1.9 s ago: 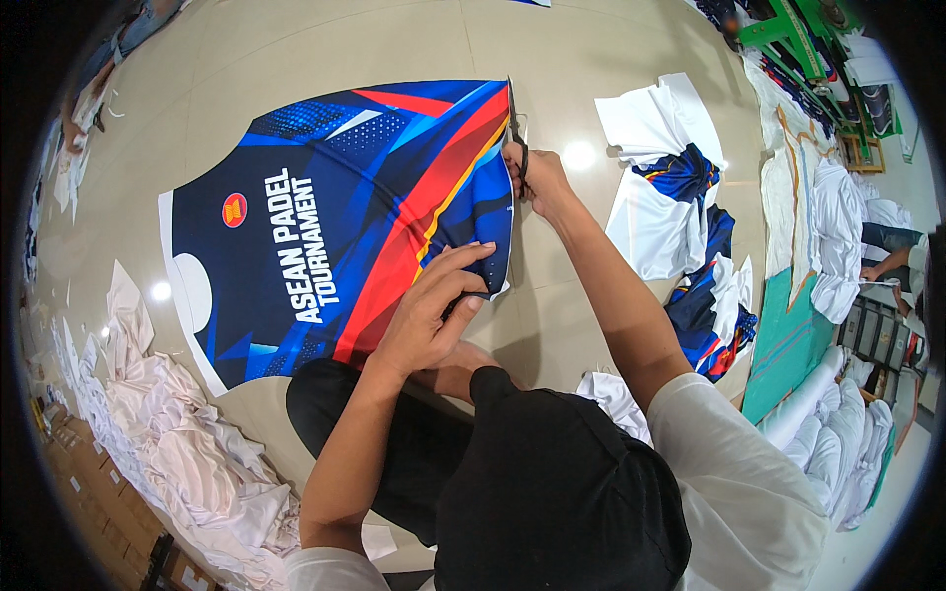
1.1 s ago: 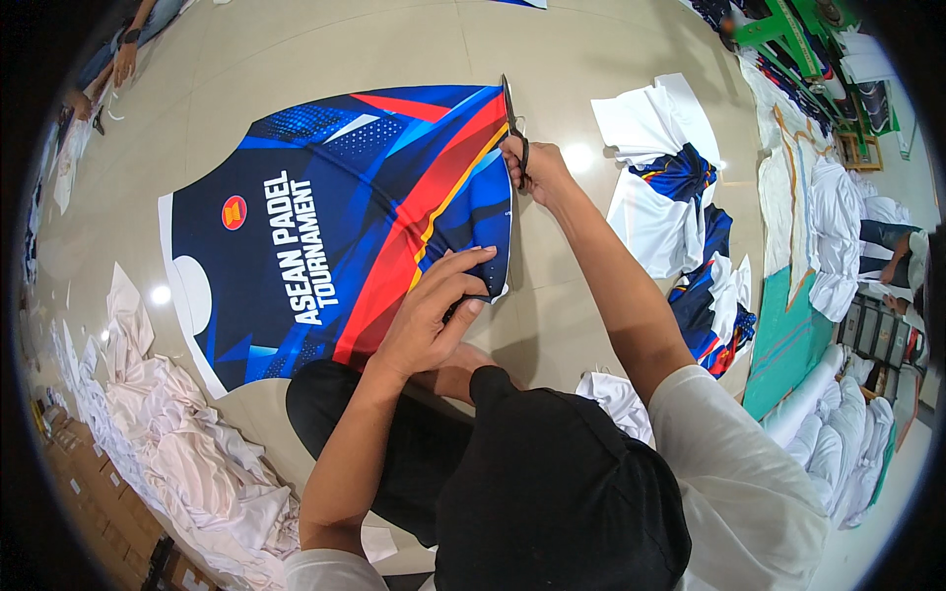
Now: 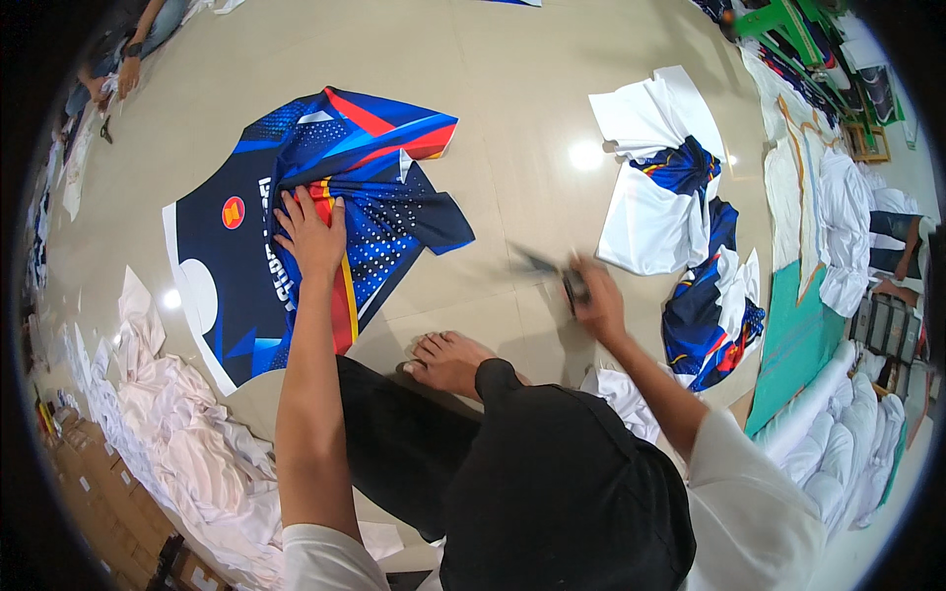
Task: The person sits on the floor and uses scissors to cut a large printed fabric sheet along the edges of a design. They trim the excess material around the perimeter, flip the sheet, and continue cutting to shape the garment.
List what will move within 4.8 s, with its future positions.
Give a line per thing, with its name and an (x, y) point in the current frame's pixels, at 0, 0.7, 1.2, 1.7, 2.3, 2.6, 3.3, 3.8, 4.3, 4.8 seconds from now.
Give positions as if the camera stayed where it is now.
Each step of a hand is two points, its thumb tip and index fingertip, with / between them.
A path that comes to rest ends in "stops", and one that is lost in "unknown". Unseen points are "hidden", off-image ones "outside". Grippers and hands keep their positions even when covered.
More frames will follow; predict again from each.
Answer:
navy printed jersey panel: (313, 229) (438, 227) (439, 228) (338, 195) (290, 226) (268, 243) (292, 240) (388, 273) (380, 271) (377, 270)
black-handled scissors: (559, 272) (620, 362) (629, 374) (626, 358) (616, 358) (607, 342) hidden hidden (624, 373) (624, 373)
left hand: (341, 202)/(298, 187) (502, 316)/(516, 284) (362, 227)/(300, 215) (376, 208)/(345, 187) (327, 339)/(326, 339) (260, 327)/(224, 332) (227, 350)/(240, 337) (232, 358)/(238, 350) (259, 367)/(272, 374) (287, 388)/(287, 392)
right hand: (563, 289)/(575, 260) (618, 389)/(634, 378) (627, 396)/(644, 384) (626, 388)/(641, 374) (619, 395)/(630, 385) (600, 355)/(609, 349) (401, 179)/(410, 174) (545, 252)/(564, 227) (500, 182)/(525, 163) (515, 223)/(543, 209)

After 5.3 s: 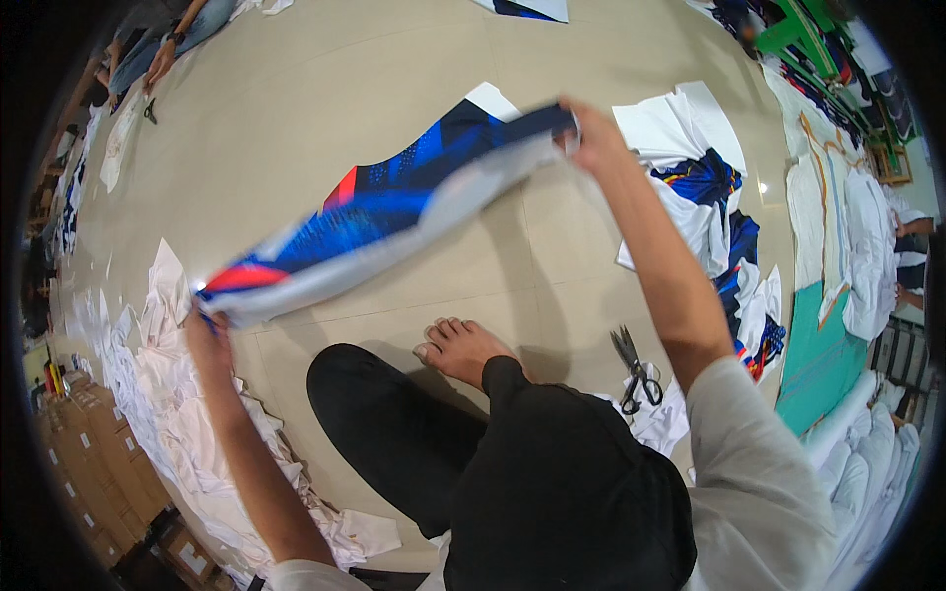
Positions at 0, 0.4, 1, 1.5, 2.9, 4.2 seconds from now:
navy printed jersey panel: (392, 207) (261, 93) (374, 166) (375, 174) (421, 246) (420, 240)
left hand: (200, 299)/(204, 293) (85, 289)/(91, 279) (219, 304)/(209, 301) (292, 312)/(285, 303) (252, 239)/(252, 240) (259, 225)/(256, 228)
right hand: (563, 91)/(564, 95) outside (558, 175)/(573, 163) (558, 239)/(553, 214) (548, 153)/(566, 164) (542, 148)/(558, 152)

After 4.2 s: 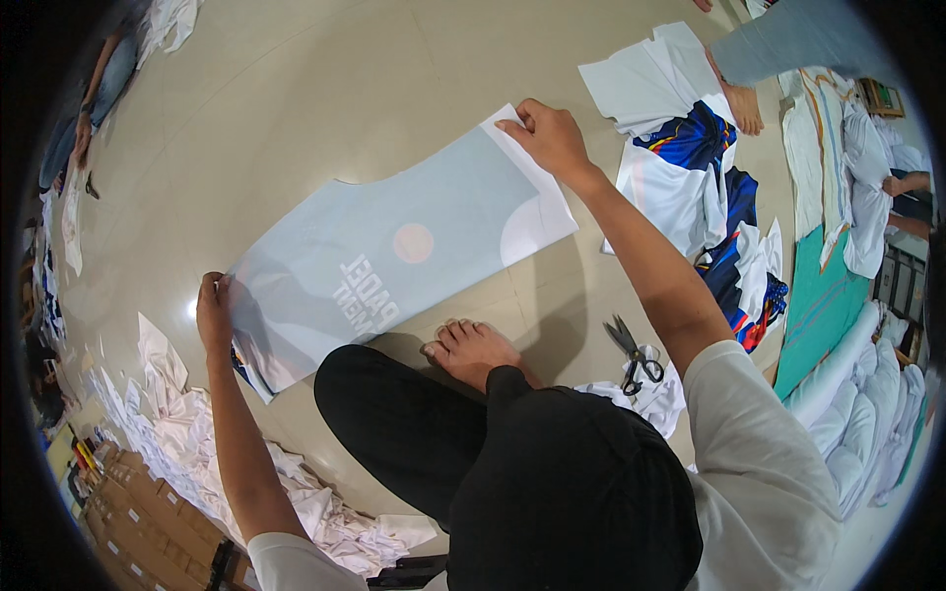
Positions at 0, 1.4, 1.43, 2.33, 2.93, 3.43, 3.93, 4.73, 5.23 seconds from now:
left hand: (222, 278)/(220, 280) (297, 319)/(262, 302) (299, 320)/(265, 303) unknown
right hand: (501, 126)/(521, 125) (506, 144)/(523, 113) (510, 148)/(526, 117) (518, 152)/(530, 126) (453, 221)/(462, 171) (417, 200)/(416, 148) (549, 220)/(561, 182) (639, 385)/(650, 364) (641, 388)/(646, 376)

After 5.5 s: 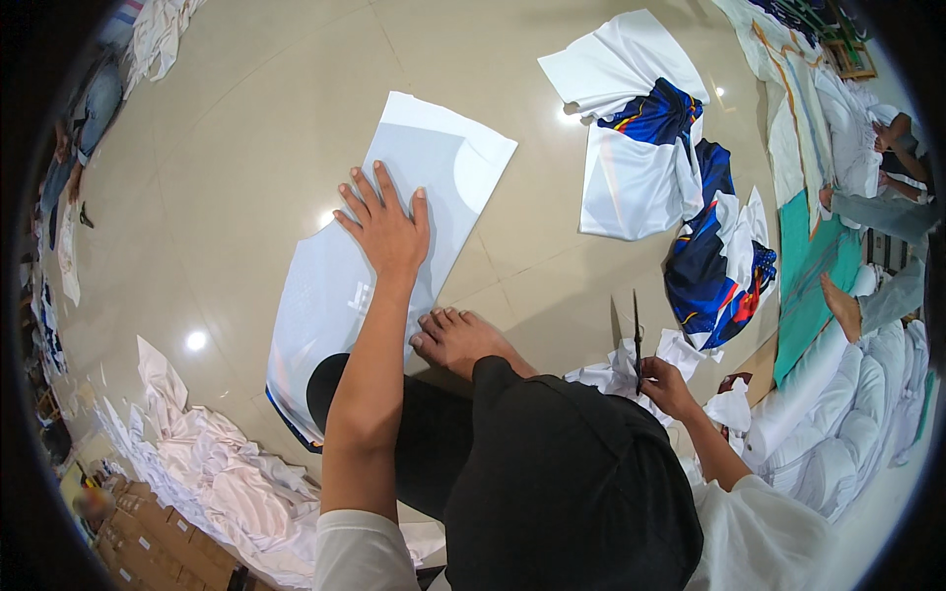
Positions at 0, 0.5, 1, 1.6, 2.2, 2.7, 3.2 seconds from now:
black-handled scissors: (637, 341) (648, 321) (561, 267) (535, 252) (533, 251) (534, 256) (532, 260)
right hand: (639, 383)/(637, 368) (629, 352)/(639, 344) (563, 293)/(583, 303) (541, 279)/(565, 291) (540, 279)/(565, 289) (546, 284)/(562, 294) (544, 291)/(558, 302)

